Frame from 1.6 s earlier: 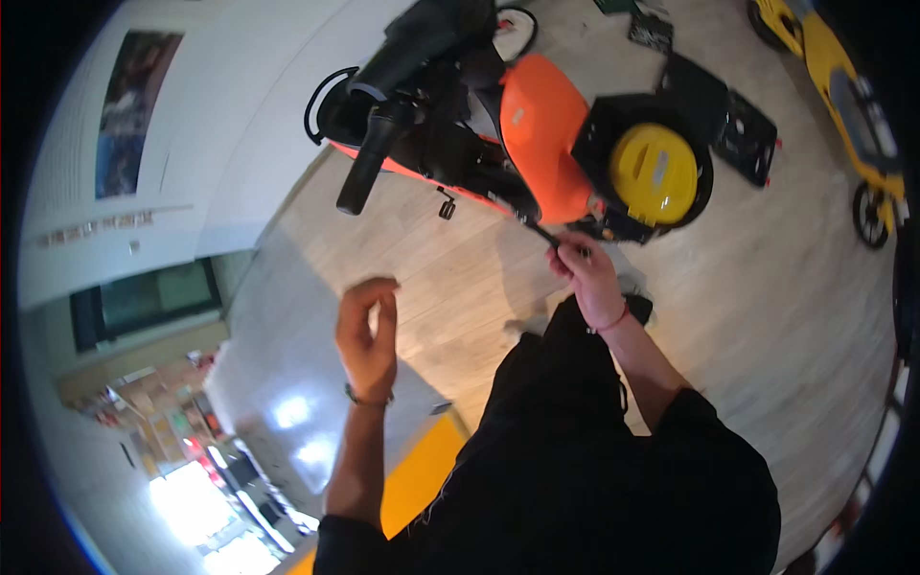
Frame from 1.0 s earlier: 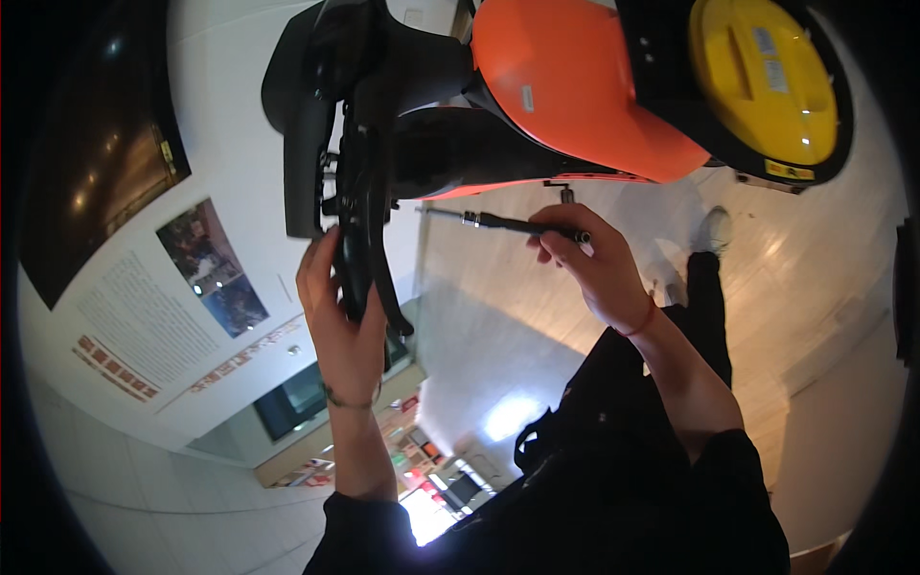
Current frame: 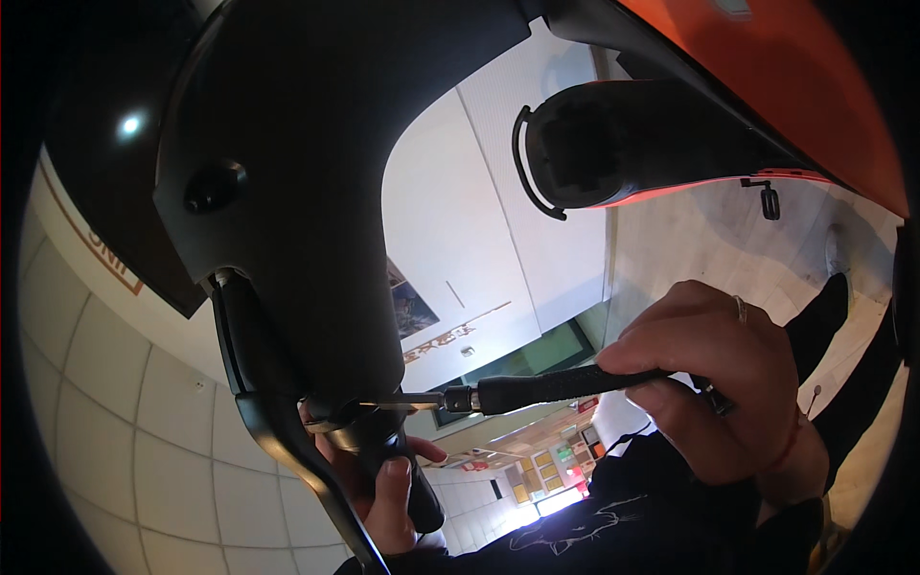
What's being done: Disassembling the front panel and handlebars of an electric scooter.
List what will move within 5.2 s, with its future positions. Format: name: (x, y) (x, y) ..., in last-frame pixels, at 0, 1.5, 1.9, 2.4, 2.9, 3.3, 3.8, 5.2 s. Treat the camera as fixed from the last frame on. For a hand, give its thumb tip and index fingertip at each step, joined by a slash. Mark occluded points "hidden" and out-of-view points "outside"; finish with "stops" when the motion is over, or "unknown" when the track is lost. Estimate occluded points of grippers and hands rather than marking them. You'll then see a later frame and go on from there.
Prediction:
black-handled driver tool with metal bit: (539, 388) (593, 352) (640, 333) (630, 341) (639, 312) (628, 336) (649, 324) (671, 323)
left hand: (395, 450)/(309, 385) (450, 443)/(389, 374) (453, 446)/(376, 377) (461, 452)/(375, 380) (465, 454)/(384, 381) (468, 459)/(378, 385) (473, 465)/(381, 376) (488, 477)/(379, 392)
right hand: (642, 393)/(620, 356) (627, 316)/(613, 330) (727, 241)/(655, 293) (717, 293)/(633, 255) (714, 259)/(655, 358) (694, 295)/(629, 275) (723, 333)/(681, 251) (697, 325)/(680, 272)

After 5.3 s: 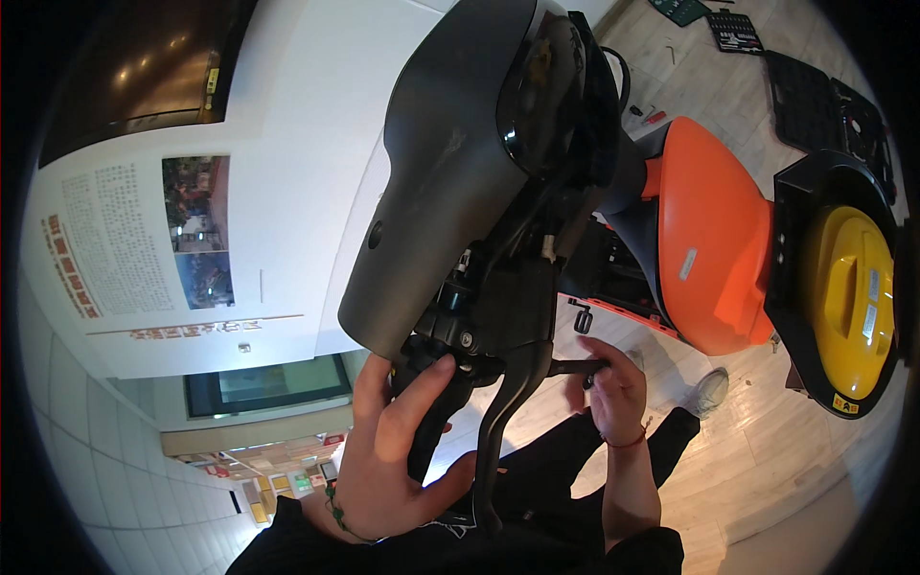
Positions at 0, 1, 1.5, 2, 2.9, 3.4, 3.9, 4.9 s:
black-handled driver tool with metal bit: (568, 367) (570, 385) (580, 383) (562, 365) (567, 364) (559, 391) (569, 378) (561, 374)
right hand: (596, 369)/(585, 344) (635, 347)/(582, 384) (653, 380)/(619, 334) (613, 339)/(571, 363) (627, 363)/(613, 327) (630, 363)/(577, 367) (642, 357)/(604, 340) (611, 372)/(577, 359)

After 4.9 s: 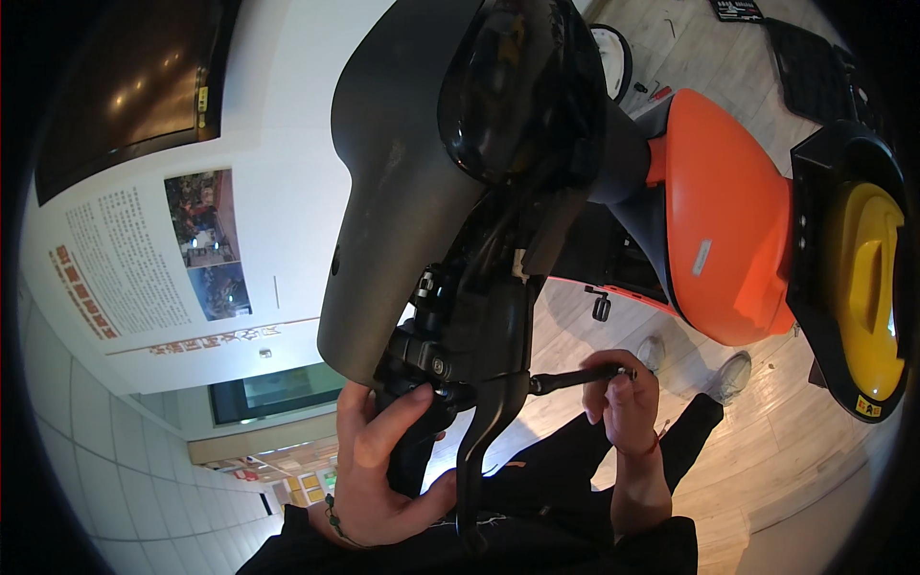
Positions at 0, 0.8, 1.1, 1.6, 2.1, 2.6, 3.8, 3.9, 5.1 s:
black-handled driver tool with metal bit: (569, 378) (569, 374) (572, 373) (593, 377) (635, 372) (636, 379) (642, 372) (641, 374) (614, 369)
left hand: (446, 463)/(420, 390) (449, 465)/(423, 386) (462, 474)/(434, 391) (472, 470)/(445, 391) (486, 472)/(468, 392) (497, 476)/(476, 387) (494, 475)/(471, 389) (493, 477)/(472, 394) (492, 489)/(483, 417)
right hand: (622, 375)/(587, 361) (624, 335)/(582, 313) (621, 349)/(573, 385) (618, 377)/(603, 356) (661, 367)/(636, 335) (657, 357)/(630, 334) (673, 344)/(638, 331) (669, 348)/(632, 336) (645, 340)/(614, 367)

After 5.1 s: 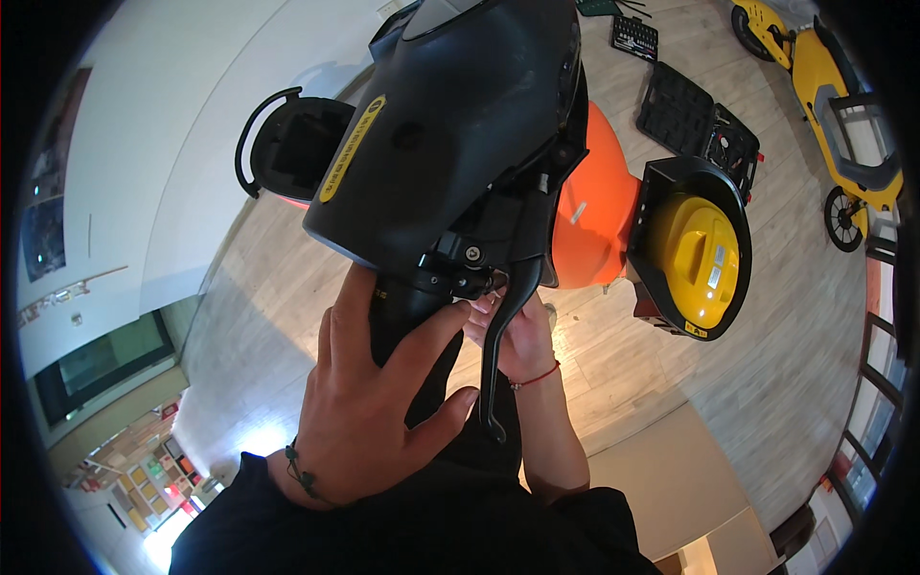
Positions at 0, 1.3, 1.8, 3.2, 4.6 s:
black-handled driver tool with metal bit: (492, 293) hidden hidden hidden (525, 293)
left hand: (454, 394)/(462, 317) (453, 396)/(456, 319) (432, 377)/(442, 311) (527, 291)/(513, 276) (507, 287)/(505, 267)
right hand: (514, 272)/(496, 290) (535, 284)/(530, 257) (485, 293)/(490, 275) (528, 277)/(508, 282) (532, 281)/(511, 271)

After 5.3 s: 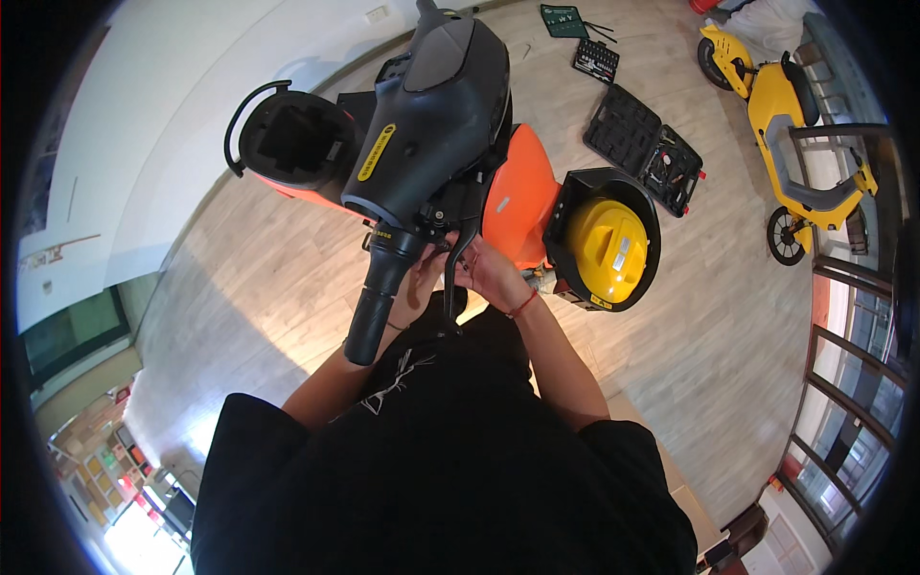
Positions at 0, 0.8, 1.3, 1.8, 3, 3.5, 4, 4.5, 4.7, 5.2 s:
black-handled driver tool with metal bit: (457, 260) (472, 253) (472, 254) (471, 256) (466, 256) (457, 251) (458, 249) (453, 263) (474, 287) (522, 284)
left hand: (445, 261)/(443, 240) (459, 248)/(456, 230) (454, 252)/(456, 237) (458, 256)/(459, 241) (450, 250)/(452, 229) (450, 246)/(450, 234) (459, 248)/(464, 235) (468, 272)/(468, 263) (485, 294)/(487, 288) (537, 293)/(540, 290)
right hand: (467, 244)/(454, 236) (454, 258)/(456, 246) (465, 255)/(457, 239) (469, 261)/(463, 247) (482, 242)/(456, 243) (453, 263)/(451, 242) (478, 253)/(463, 232) (468, 262)/(452, 253) (482, 290)/(470, 285) (538, 312)/(520, 294)

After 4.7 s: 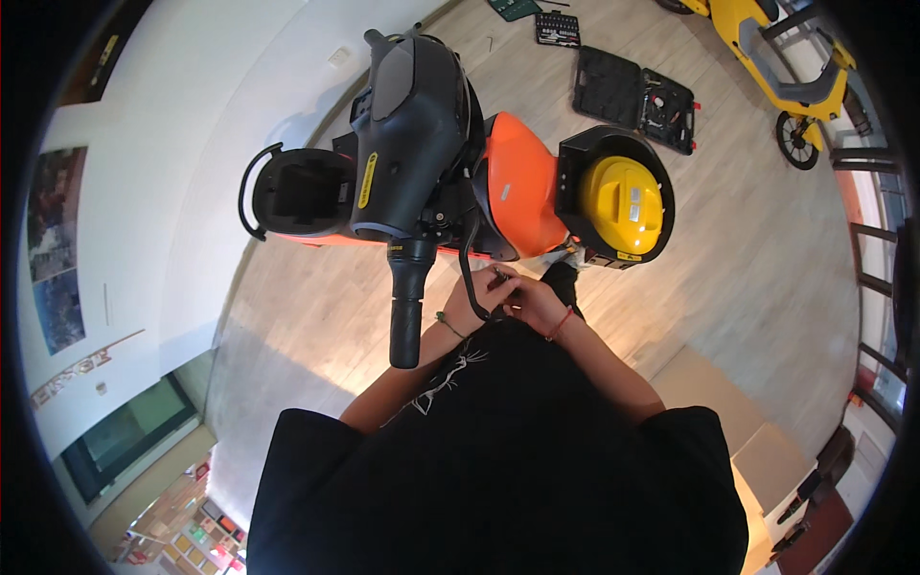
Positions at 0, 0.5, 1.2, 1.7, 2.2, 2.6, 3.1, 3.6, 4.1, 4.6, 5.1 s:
black-handled driver tool with metal bit: (502, 277) (544, 260) (723, 205) (676, 141) (604, 171) (588, 147) (557, 161) (493, 206) (484, 200) (481, 200) (480, 231)
left hand: (513, 280)/(514, 274) (559, 264)/(562, 260) (740, 216)/(731, 202) (672, 133)/(678, 131) (591, 156)/(602, 150) (569, 141)/(562, 130) (529, 153)/(515, 158) (476, 200)/(470, 206) (462, 191)/(457, 202) (451, 187)/(450, 208) (437, 217)/(436, 251)
right hand: (511, 278)/(498, 277) (567, 283)/(547, 271) (725, 226)/(713, 218) (715, 149)/(695, 136) (592, 48)/(572, 50) (461, 18)/(418, 34) unknown

